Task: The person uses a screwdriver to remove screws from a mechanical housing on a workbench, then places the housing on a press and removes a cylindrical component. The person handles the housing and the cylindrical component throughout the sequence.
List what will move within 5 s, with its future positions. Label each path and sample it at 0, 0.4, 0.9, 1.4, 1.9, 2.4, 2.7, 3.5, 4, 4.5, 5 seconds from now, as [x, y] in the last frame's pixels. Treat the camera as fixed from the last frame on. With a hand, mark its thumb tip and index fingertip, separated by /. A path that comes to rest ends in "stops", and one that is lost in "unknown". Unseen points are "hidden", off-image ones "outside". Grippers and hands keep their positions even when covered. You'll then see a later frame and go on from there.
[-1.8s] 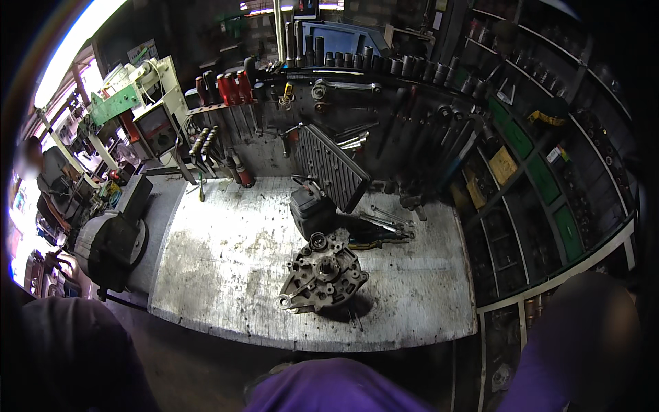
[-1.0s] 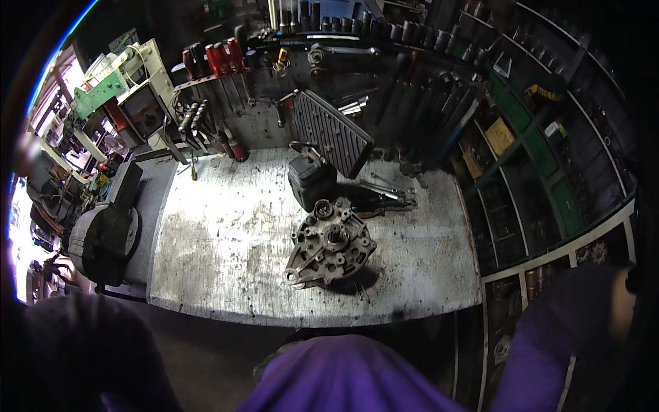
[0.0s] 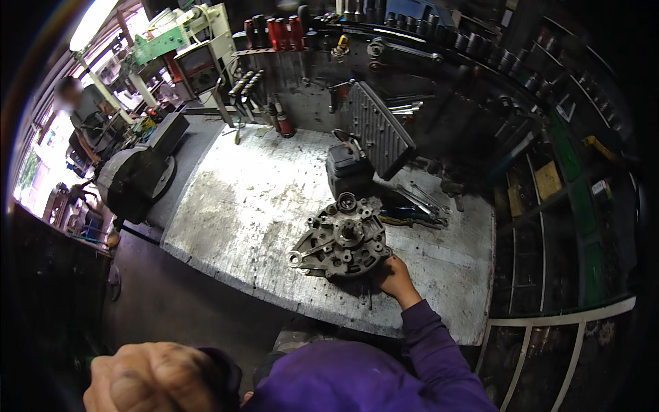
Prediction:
blue-handled screwdriver: hidden hidden hidden [505, 260] [415, 292] stops
right hand: [372, 270]/[370, 257] [373, 265]/[374, 255] [380, 270]/[381, 257] [521, 252]/[510, 219] [407, 269]/[408, 273] [408, 274]/[409, 279] stops

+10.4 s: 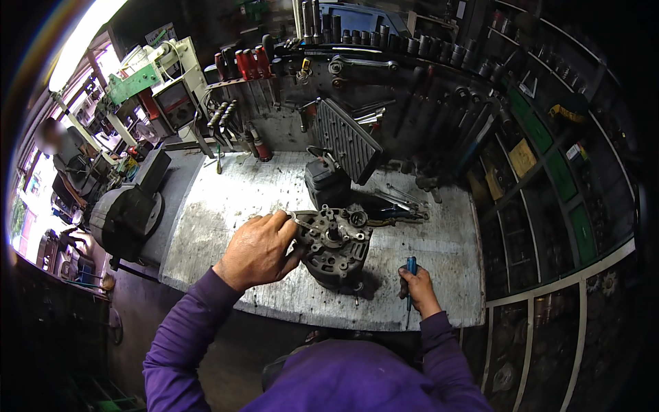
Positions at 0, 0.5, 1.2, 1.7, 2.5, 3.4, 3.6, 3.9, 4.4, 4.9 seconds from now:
blue-handled screwdriver: [410, 287] [410, 287] [411, 288] [410, 287] [410, 290] [411, 287] [410, 288] [409, 287] [409, 288] [460, 266]
long thin metal screw: hidden hidden hidden hidden hidden [289, 238] [287, 242] [262, 217] [323, 265] [374, 301]
left hand: [298, 246]/[288, 241] [295, 244]/[291, 237] [295, 249]/[292, 237] [297, 245]/[292, 231] [297, 249]/[290, 238] [294, 250]/[289, 232] [294, 252]/[293, 242] [261, 240]/[258, 230] [378, 302]/[380, 295] [333, 318]/[324, 301]
right hand: [400, 270]/[402, 273] [400, 269]/[401, 273] [401, 270]/[402, 274] [401, 270]/[402, 274] [401, 272]/[402, 277] [401, 269]/[402, 273] [400, 270]/[401, 274] [400, 270]/[401, 275] [399, 272]/[401, 276] [488, 260]/[481, 215]

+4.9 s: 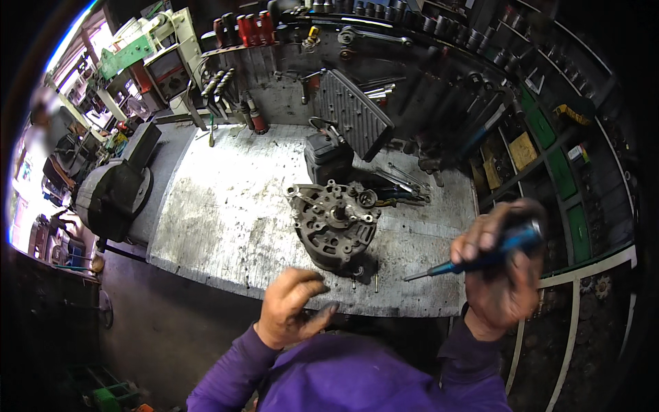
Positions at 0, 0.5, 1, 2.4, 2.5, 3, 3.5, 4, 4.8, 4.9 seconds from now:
gray metal alternator housing: [334, 225] [335, 223] [336, 222] [353, 222] [353, 226] [328, 220] [334, 228] [337, 228] [332, 226] [331, 224]
blue-handled screwdriver: [482, 256] [382, 273] [366, 266] [361, 213] [361, 223] [382, 255] [357, 218] [384, 217] [378, 227] [391, 216]
left hand: [334, 304]/[325, 286] [360, 261]/[327, 205] [364, 263]/[328, 204] [359, 274]/[344, 204] [362, 271]/[342, 204] [363, 265]/[329, 197] [356, 260]/[331, 197] [362, 258]/[330, 196] [363, 260]/[327, 192] [364, 261]/[327, 191]
right hand: [513, 253]/[505, 204] [508, 286]/[410, 264] [414, 261]/[364, 249] [402, 147]/[376, 158] [387, 176]/[353, 181] [381, 264]/[330, 250] [364, 171]/[331, 174] [404, 164]/[359, 159] [373, 204]/[359, 156] [386, 225]/[351, 171]

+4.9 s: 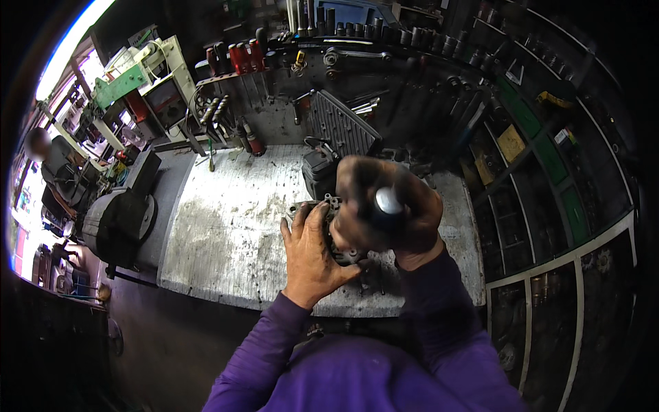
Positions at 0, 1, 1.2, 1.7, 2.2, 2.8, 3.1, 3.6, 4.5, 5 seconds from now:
gray metal alternator housing: [334, 233] [334, 230] [331, 233] [331, 228] [330, 241] [332, 225] [328, 229] [332, 227] [340, 248] [329, 234]
blue-handled screwdriver: [382, 214] [365, 222] [364, 209] [354, 231] [354, 228] [360, 226] [362, 225] [352, 220] [344, 221] [357, 212]
left hand: [367, 264]/[327, 204] [345, 268]/[342, 252] [341, 271]/[339, 256] [343, 273]/[339, 257] [345, 271]/[341, 253] [346, 271]/[343, 257] [346, 270]/[341, 258] [347, 269]/[341, 254] [354, 271]/[342, 256] [352, 271]/[341, 259]
right hand: [379, 222]/[347, 182] [355, 199]/[350, 155] [374, 205]/[335, 177] [343, 219]/[340, 176] [327, 222]/[325, 166] [351, 201]/[353, 170] [360, 209]/[347, 187] [340, 195]/[345, 170] [340, 192]/[324, 165] [348, 216]/[320, 164]

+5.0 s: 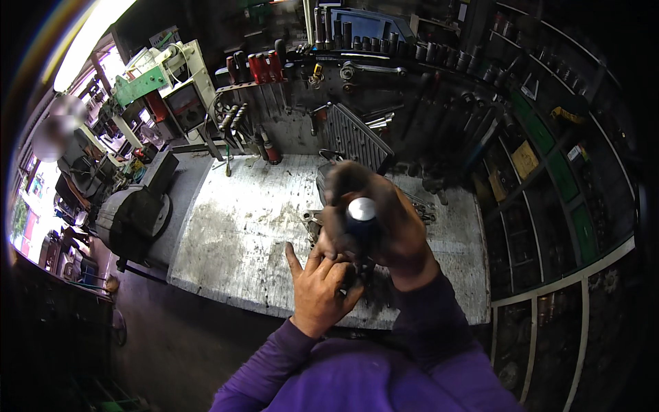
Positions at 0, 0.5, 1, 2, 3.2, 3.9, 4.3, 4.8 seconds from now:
blue-handled screwdriver: [360, 227] [363, 244] [372, 237] [370, 240] [428, 232] [422, 285] stops
left hand: [358, 282]/[348, 270] [358, 283]/[347, 267] [357, 280]/[348, 267] [356, 281]/[348, 268] [353, 281]/[347, 265] [350, 281]/[338, 272] [355, 281]/[336, 276] [353, 282]/[331, 280]
right hand: [352, 230]/[329, 180] [379, 228]/[360, 196] [375, 199]/[347, 191] [370, 230]/[359, 199] [455, 177]/[399, 187] [393, 273]/[402, 258] [391, 274]/[395, 263] [391, 273]/[396, 262]

